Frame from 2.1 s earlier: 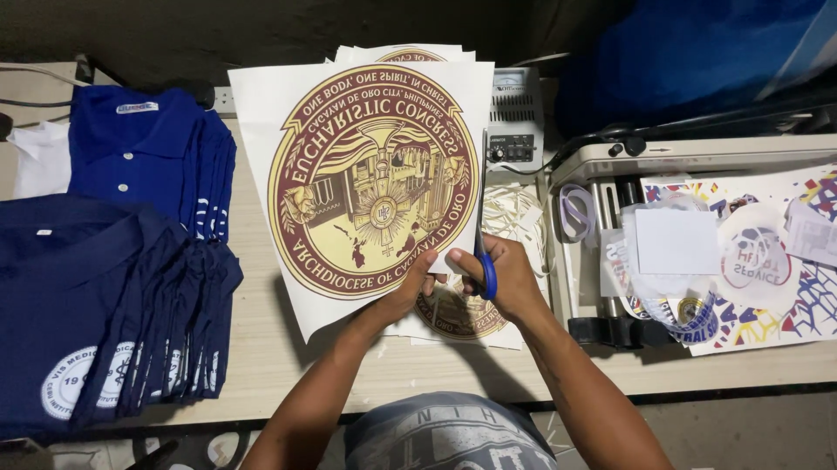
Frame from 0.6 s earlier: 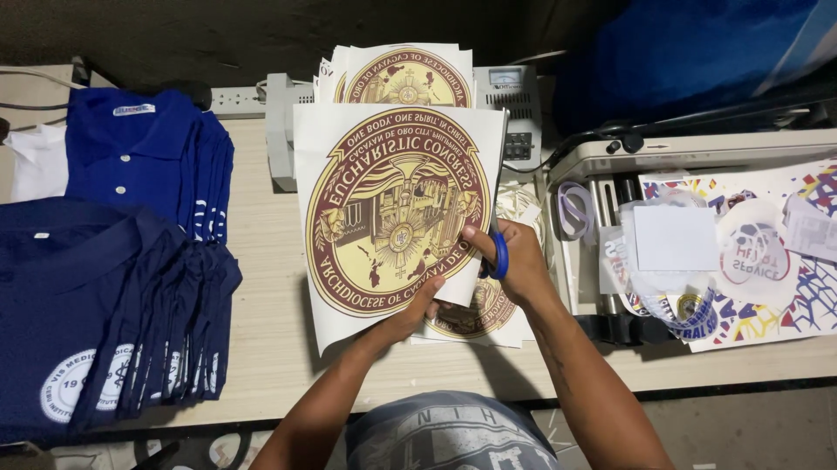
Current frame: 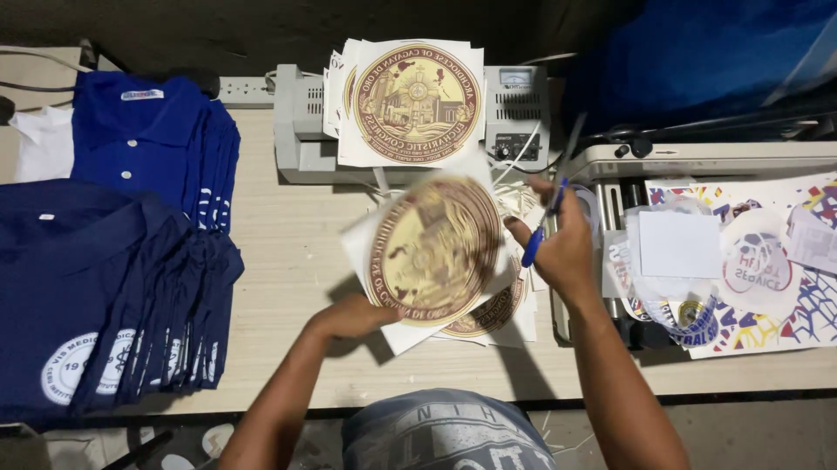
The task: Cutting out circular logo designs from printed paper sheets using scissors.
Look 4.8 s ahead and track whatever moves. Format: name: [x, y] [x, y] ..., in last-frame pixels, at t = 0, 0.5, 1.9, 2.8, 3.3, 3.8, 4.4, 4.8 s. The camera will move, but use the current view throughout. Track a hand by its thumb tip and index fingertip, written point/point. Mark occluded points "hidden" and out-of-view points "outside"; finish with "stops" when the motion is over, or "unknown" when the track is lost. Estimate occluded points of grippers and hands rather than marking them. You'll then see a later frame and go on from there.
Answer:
blue-handled scissors: [555, 198] [492, 218] [504, 104] [478, 282] [507, 270] [542, 254] [525, 238] [541, 232]
paper sheet with round gold logo: [435, 251] [435, 282] [393, 108] [403, 114] stops
paper sheet with round gold logo: [494, 307] [494, 307] [494, 307] [430, 285] [429, 285] [395, 342] [404, 338] [419, 243]
left hand: [399, 314]/[399, 306] [390, 309]/[388, 309] [379, 293]/[381, 285] [394, 317]/[397, 315] [405, 287]/[405, 282] [398, 274]/[404, 276] [318, 216]/[319, 199] [429, 308]/[433, 276]
right hand: [509, 220]/[537, 185] [501, 238]/[496, 218] [480, 126]/[492, 136] [462, 309]/[477, 309] [488, 294]/[503, 293] [511, 274]/[515, 266] [494, 268]/[496, 258] [505, 247]/[509, 240]

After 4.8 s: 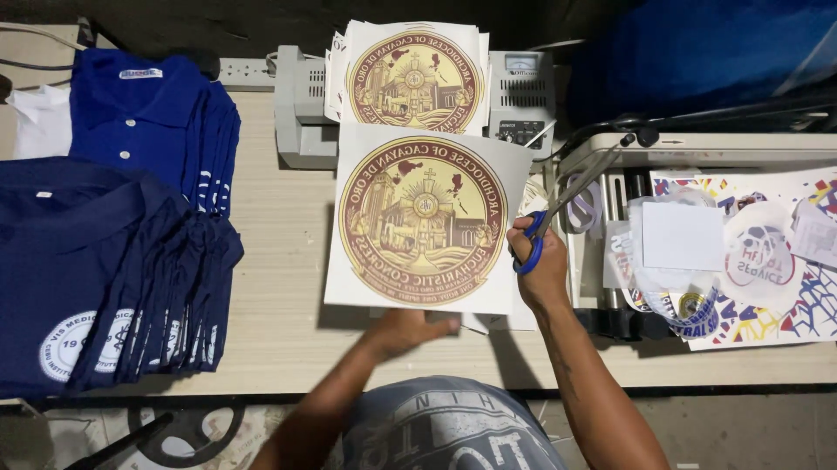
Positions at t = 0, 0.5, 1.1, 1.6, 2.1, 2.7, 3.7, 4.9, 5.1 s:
blue-handled scissors: [548, 218] [517, 206] [464, 263] [469, 256] [470, 254] [474, 243] [485, 237] [493, 218] [492, 218]
paper sheet with round gold logo: [421, 219] [391, 183] [343, 124] [349, 120] [363, 121] [368, 145] [378, 157] [388, 168] [388, 168]
left hand: [432, 293]/[436, 262] [425, 248]/[442, 246] [404, 190]/[422, 180] [411, 189]/[433, 181] [416, 200]/[442, 212] [423, 217]/[441, 219] [432, 226]/[446, 239] [436, 240]/[451, 253] [438, 239]/[451, 254]
right hand: [511, 233]/[515, 226] [494, 222]/[493, 215] [441, 291]/[446, 288] [446, 280]/[452, 287] [447, 276]/[456, 287] [450, 266]/[456, 277] [457, 247]/[458, 257] [464, 226]/[458, 228] [462, 227]/[457, 228]

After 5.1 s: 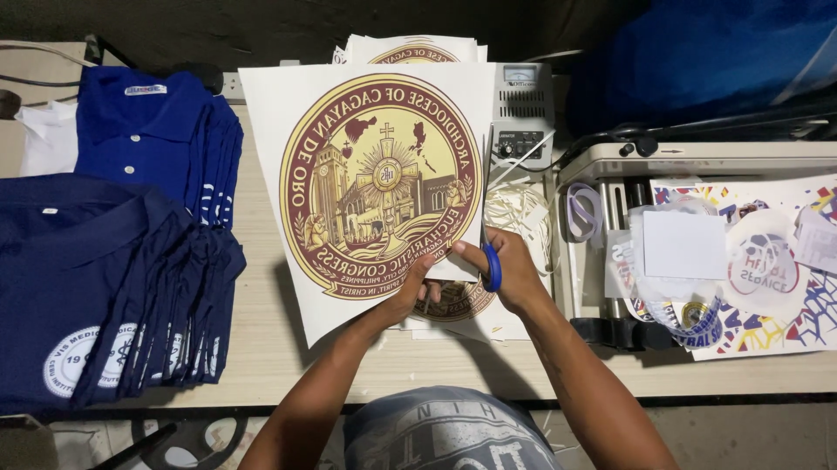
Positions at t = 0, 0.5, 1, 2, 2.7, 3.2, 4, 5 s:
blue-handled scissors: [487, 235] [487, 234] [492, 218] [556, 179] [522, 193] [461, 282] [458, 267] [468, 260]
paper sheet with round gold logo: [381, 185] [381, 187] [392, 200] [415, 219] [411, 192] [321, 133] [325, 126] [349, 148]
left hand: [432, 256]/[446, 270] [429, 259]/[440, 278] [435, 269]/[441, 291] [369, 285]/[382, 269] [445, 260]/[456, 245] [392, 205]/[398, 206] [399, 203]/[400, 187] [416, 222]/[440, 231]
right hand: [456, 245]/[451, 244] [455, 243]/[450, 243] [460, 227]/[458, 229] [526, 205]/[517, 197] [485, 209]/[487, 200] [438, 305]/[444, 301] [435, 289]/[443, 300] [441, 279]/[451, 292]

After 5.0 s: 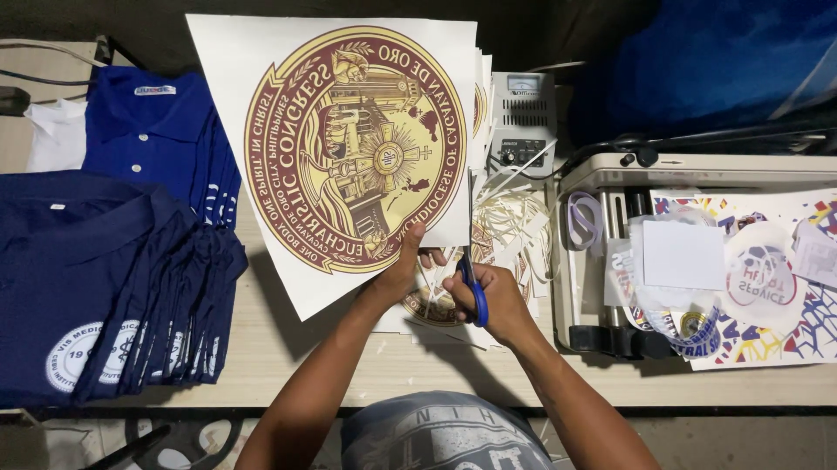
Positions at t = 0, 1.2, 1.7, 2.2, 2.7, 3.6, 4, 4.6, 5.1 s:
blue-handled scissors: [471, 264] [485, 246] [485, 239] [495, 226] [492, 224] [561, 189] [555, 186] [518, 191] [459, 279]
paper sheet with round gold logo: [356, 150] [371, 171] [372, 173] [382, 187] [379, 188] [400, 183] [435, 211] [398, 187] [324, 135]
left hand: [420, 225]/[444, 234] [428, 243]/[443, 254] [428, 246]/[443, 269] [432, 259]/[448, 274] [434, 258]/[447, 269] [402, 273]/[406, 260] [361, 253]/[387, 241] [433, 253]/[444, 237] [395, 201]/[412, 194]
right hand: [445, 282]/[453, 295] [454, 257]/[452, 262] [454, 247]/[454, 254] [461, 235]/[456, 234] [458, 234]/[457, 237] [533, 204]/[520, 196] [512, 217]/[512, 210] [485, 208]/[489, 213] [435, 306]/[443, 300]

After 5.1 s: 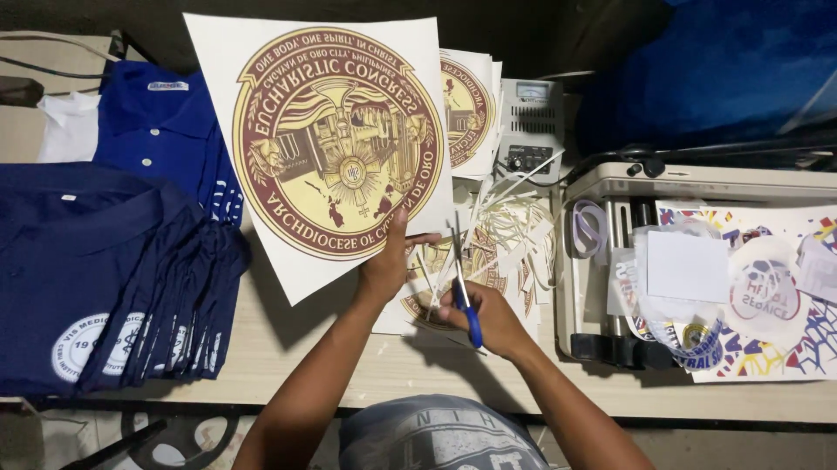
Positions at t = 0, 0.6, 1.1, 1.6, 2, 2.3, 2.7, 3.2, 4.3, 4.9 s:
blue-handled scissors: [463, 287] [465, 274] [471, 268] [475, 261] [481, 255] [486, 252] [486, 252] [493, 241] [500, 230] [506, 225]
paper sheet with round gold logo: [337, 144] [352, 139] [371, 146] [371, 155] [378, 159] [381, 167] [381, 166] [390, 182] [401, 203] [404, 212]
left hand: [404, 209]/[419, 202] [412, 209]/[429, 198] [422, 220]/[445, 230] [426, 226]/[448, 241] [430, 234]/[446, 250] [432, 239]/[448, 255] [433, 240]/[449, 254] [437, 252]/[454, 263] [440, 269]/[455, 277] [443, 281]/[455, 298]
right hand: [440, 312]/[447, 307] [443, 298]/[447, 304] [447, 291]/[454, 299] [449, 282]/[458, 293] [452, 275]/[461, 286] [456, 262]/[453, 267] [454, 261]/[454, 268] [465, 248]/[460, 248] [467, 237]/[464, 239] [473, 234]/[470, 234]

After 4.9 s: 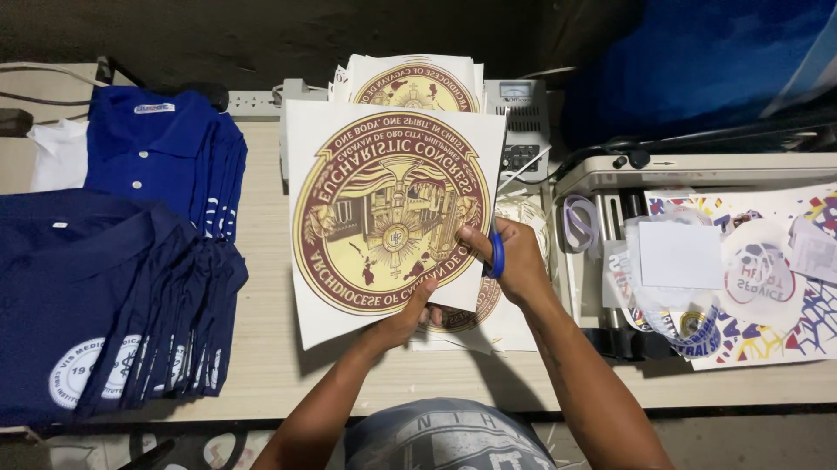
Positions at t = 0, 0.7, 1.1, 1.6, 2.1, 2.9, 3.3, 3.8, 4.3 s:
blue-handled scissors: [494, 222] [526, 213] [484, 217] [535, 144] [483, 110] [459, 282] [459, 301] [488, 289] [504, 270]
paper sheet with round gold logo: [392, 213] [431, 279] [426, 287] [435, 165] [397, 115] [398, 122] stops
paper sheet with round gold logo: [471, 316] [471, 316] [471, 316] [471, 316] [471, 316] [471, 316] [471, 316] [361, 328] [275, 379]
left hand: [435, 280]/[449, 296] [392, 323]/[400, 310] [378, 304]/[390, 289] [323, 252]/[337, 241] [375, 296]/[386, 286] [368, 319]/[361, 303] [369, 316]/[357, 315] [381, 301]/[372, 296] [351, 272]/[349, 266]
right hand: [462, 232]/[460, 232] [503, 224]/[521, 180] [485, 239]/[488, 230] [507, 165]/[508, 171] [459, 120]/[459, 127] [451, 301]/[456, 300] [450, 325]/[454, 317] [465, 313]/[476, 308] [477, 287]/[483, 276]

